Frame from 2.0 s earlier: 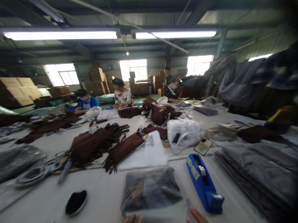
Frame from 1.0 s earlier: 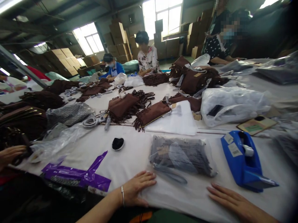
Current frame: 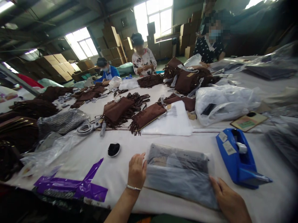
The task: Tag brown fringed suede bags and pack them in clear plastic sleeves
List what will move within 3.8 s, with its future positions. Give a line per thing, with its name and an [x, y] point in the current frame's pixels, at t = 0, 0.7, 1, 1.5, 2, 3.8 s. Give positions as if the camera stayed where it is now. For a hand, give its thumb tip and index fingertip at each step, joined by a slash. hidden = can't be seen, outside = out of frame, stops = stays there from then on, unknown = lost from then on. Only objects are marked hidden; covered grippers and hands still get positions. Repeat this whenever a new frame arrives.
dark bag packed in plastic sleeve: [179, 172] [184, 172] [182, 170] [179, 167] [180, 171] [169, 174]
strip of clear tape: hidden hidden [252, 162] [254, 166] hidden [157, 160]
left hand: [147, 162]/[147, 154] [173, 167]/[171, 169] [173, 167]/[170, 168] [172, 167]/[170, 168] [172, 167]/[171, 168] [154, 165]/[154, 166]
right hand: [210, 182]/[211, 183] [236, 182]/[235, 186] [271, 172]/[256, 170] [275, 174]/[266, 166] unknown

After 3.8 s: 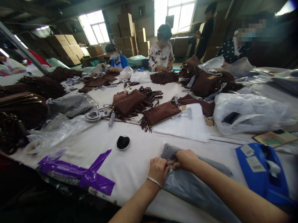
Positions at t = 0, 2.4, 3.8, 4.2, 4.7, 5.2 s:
brown fringed suede bag with tag: [129, 102] [128, 101] [172, 144] [184, 163] [195, 175] [197, 172]
left hand: [168, 167]/[168, 168] [127, 112]/[127, 108] [168, 150]/[166, 150] [186, 177]/[183, 175] [165, 194]/[166, 196] [163, 173]/[162, 179]

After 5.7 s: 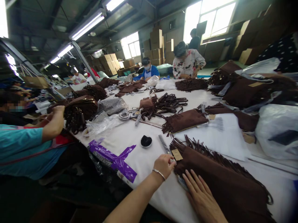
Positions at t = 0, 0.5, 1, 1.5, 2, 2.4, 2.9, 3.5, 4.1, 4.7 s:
brown fringed suede bag with tag: [223, 183] [224, 180] [221, 187] [221, 188] [224, 194] [229, 196] [227, 196] [226, 189] [223, 187] [219, 190]
left hand: [176, 165]/[175, 162] [163, 145]/[164, 147] [164, 163]/[165, 162] [161, 165]/[161, 166] [159, 167]/[157, 171] [159, 168]/[158, 170] [167, 170]/[166, 172] [197, 190]/[198, 189] [177, 187]/[181, 195] [174, 160]/[184, 161]
right hand: [190, 192]/[184, 177] [196, 185]/[183, 171] [202, 208]/[189, 189] [177, 200]/[168, 191] [166, 209]/[169, 201] [183, 200]/[177, 178] [205, 203]/[190, 181] [210, 216]/[204, 198] [214, 200]/[199, 182] [220, 221]/[198, 196]

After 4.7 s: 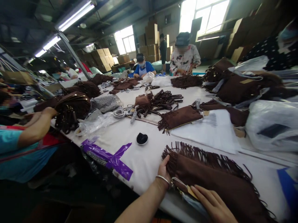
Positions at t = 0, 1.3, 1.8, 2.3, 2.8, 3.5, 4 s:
brown fringed suede bag with tag: [212, 183] [213, 185] [212, 184] [202, 180] [210, 189] [207, 181] [210, 186]
left hand: [170, 156]/[180, 157] outside outside outside [171, 149]/[171, 155] [199, 142]/[202, 153] [211, 201]/[218, 184]
right hand: [213, 211]/[192, 189] outside outside/[269, 196] [230, 195]/[228, 177] [278, 197]/[257, 194] [225, 153]/[214, 155] [235, 219]/[222, 194]

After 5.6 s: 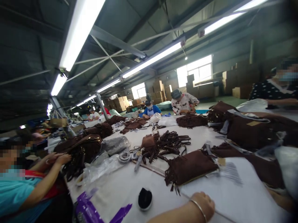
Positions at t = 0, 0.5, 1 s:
clear plastic sleeve: [235, 192] [233, 190] [242, 194]
left hand: [214, 212]/[212, 208] [211, 204]/[205, 201] [215, 193]/[209, 191]

